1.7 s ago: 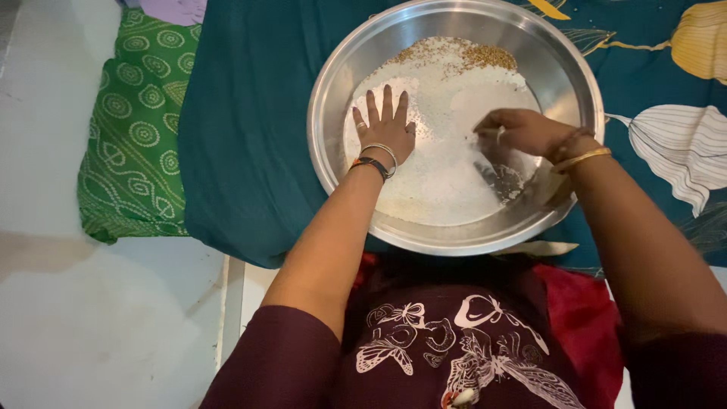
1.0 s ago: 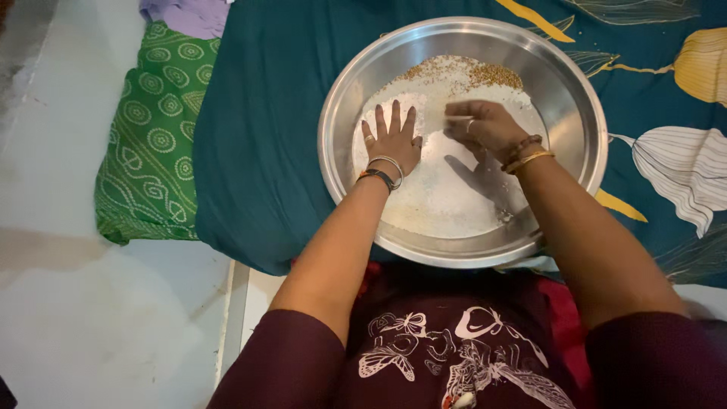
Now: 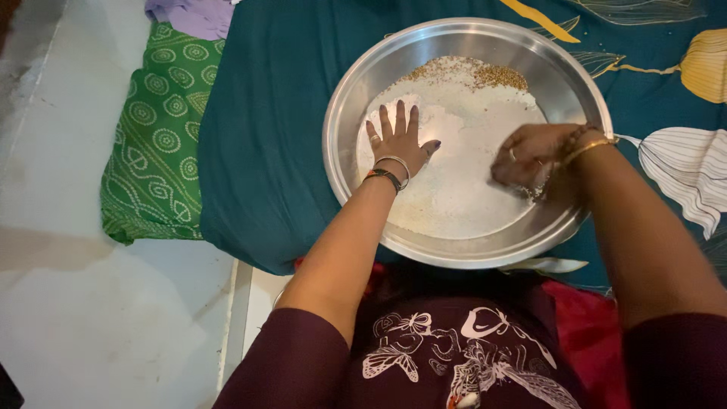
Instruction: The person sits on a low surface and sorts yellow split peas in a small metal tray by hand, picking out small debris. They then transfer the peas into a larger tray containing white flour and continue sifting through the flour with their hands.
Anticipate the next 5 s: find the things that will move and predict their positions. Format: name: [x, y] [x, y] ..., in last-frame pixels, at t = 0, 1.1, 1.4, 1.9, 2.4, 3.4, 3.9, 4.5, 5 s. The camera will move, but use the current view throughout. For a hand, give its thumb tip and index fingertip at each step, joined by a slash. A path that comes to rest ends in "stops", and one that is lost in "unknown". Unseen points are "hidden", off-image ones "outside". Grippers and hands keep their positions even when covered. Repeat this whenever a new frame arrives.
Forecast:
left hand: [438, 144]/[414, 108] [413, 114]/[393, 91] [431, 142]/[411, 104] [434, 149]/[419, 110] [435, 148]/[419, 110] [422, 136]/[418, 111] [411, 132]/[415, 110] [437, 148]/[418, 113] [440, 164]/[419, 113]
right hand: [510, 176]/[494, 168] [421, 123]/[411, 118] [498, 113]/[483, 106] [518, 214]/[506, 208] [511, 169]/[488, 162] [450, 199]/[437, 199] [408, 202]/[412, 156] [463, 241]/[466, 243] [504, 184]/[509, 178]

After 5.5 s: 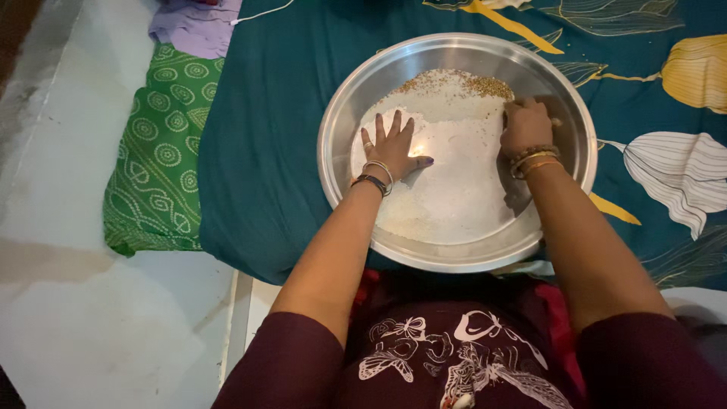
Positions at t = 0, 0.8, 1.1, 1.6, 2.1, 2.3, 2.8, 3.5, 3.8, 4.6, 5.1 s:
left hand: [431, 165]/[410, 120] [431, 163]/[409, 120] [430, 159]/[406, 119] [430, 155]/[403, 117] [428, 150]/[405, 116] [428, 148]/[404, 115] [429, 148]/[404, 114] [430, 151]/[402, 114] [431, 150]/[402, 113] [422, 156]/[381, 129] [423, 158]/[382, 120]
right hand: [510, 123]/[503, 110] [499, 131]/[491, 114] [505, 129]/[495, 115] [502, 129]/[497, 119] [500, 134]/[495, 121] [488, 136]/[488, 126] [483, 137]/[487, 131] [488, 152]/[492, 152] [506, 174]/[506, 169] [518, 121]/[519, 109] [477, 130]/[473, 125]

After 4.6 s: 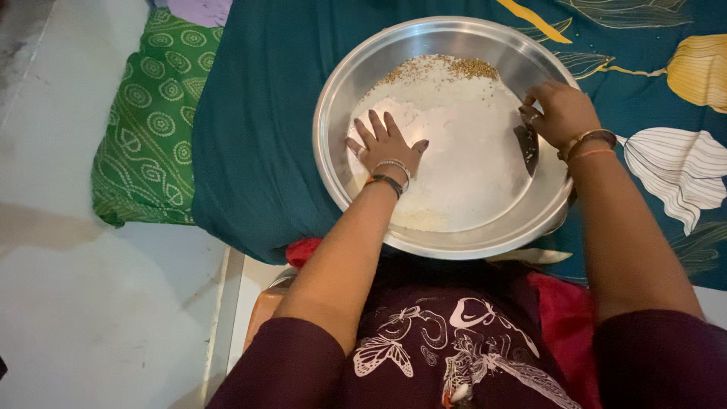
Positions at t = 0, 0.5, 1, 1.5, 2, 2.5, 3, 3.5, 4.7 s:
right hand: [525, 114]/[528, 102] [483, 120]/[479, 115] [480, 110]/[478, 111] [517, 121]/[514, 117] [540, 141]/[538, 140] [533, 154]/[530, 143] [454, 130]/[482, 93] [512, 118]/[511, 96] [502, 136]/[497, 130]

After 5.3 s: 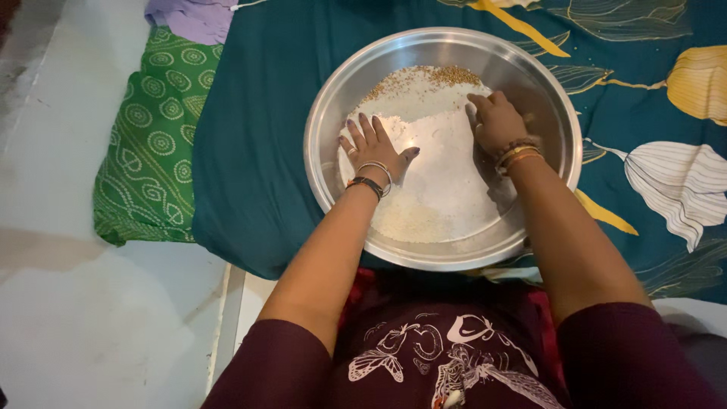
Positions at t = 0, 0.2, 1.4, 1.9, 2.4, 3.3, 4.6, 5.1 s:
small heap of yellow split peas: [454, 76] [454, 76] [454, 76] [454, 76] [454, 76] [454, 76] [454, 78] [441, 86]
left hand: [416, 153]/[372, 117] [416, 153]/[372, 118] [414, 153]/[386, 117] stops
right hand: [479, 120]/[468, 101] [481, 123]/[466, 110] [474, 129]/[477, 117] [489, 133]/[469, 127] [468, 120]/[460, 106] [469, 132]/[469, 124] [476, 105]/[476, 79] [457, 114]/[442, 82]

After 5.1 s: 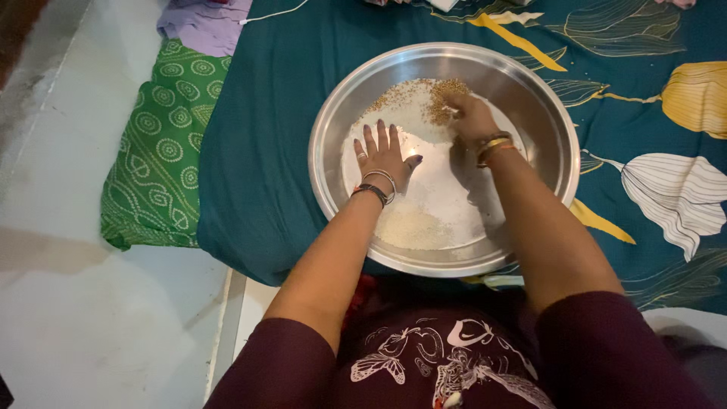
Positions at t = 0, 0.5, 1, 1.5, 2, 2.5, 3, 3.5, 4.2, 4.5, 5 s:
right hand: [461, 125]/[446, 94] [461, 145]/[461, 131] [447, 154]/[433, 146] [453, 154]/[438, 145] [461, 149]/[457, 144] [454, 152]/[461, 149] [488, 144]/[492, 134] [463, 142]/[455, 130] [455, 151]/[452, 142] [458, 160]/[462, 152] [453, 175]/[461, 166]

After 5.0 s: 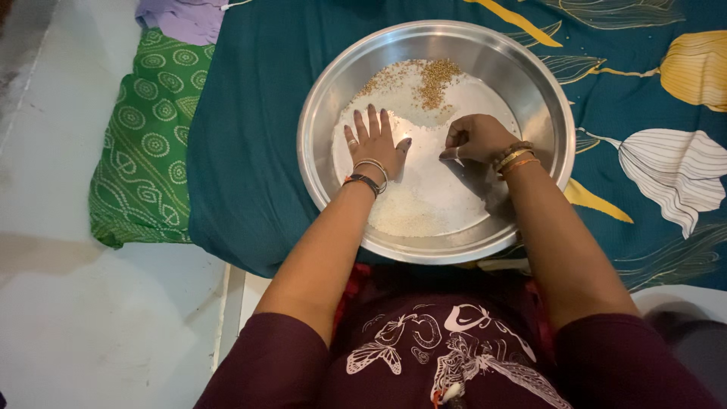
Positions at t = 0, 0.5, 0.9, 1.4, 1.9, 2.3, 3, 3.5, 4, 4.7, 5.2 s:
right hand: [444, 159]/[452, 149] [493, 119]/[494, 103] [450, 126]/[440, 107] [464, 126]/[454, 112] [436, 145]/[424, 139] [431, 147]/[419, 138] [443, 142]/[431, 137] [453, 140]/[440, 134] [450, 148]/[433, 141] [454, 144]/[445, 140] [460, 142]/[462, 137]

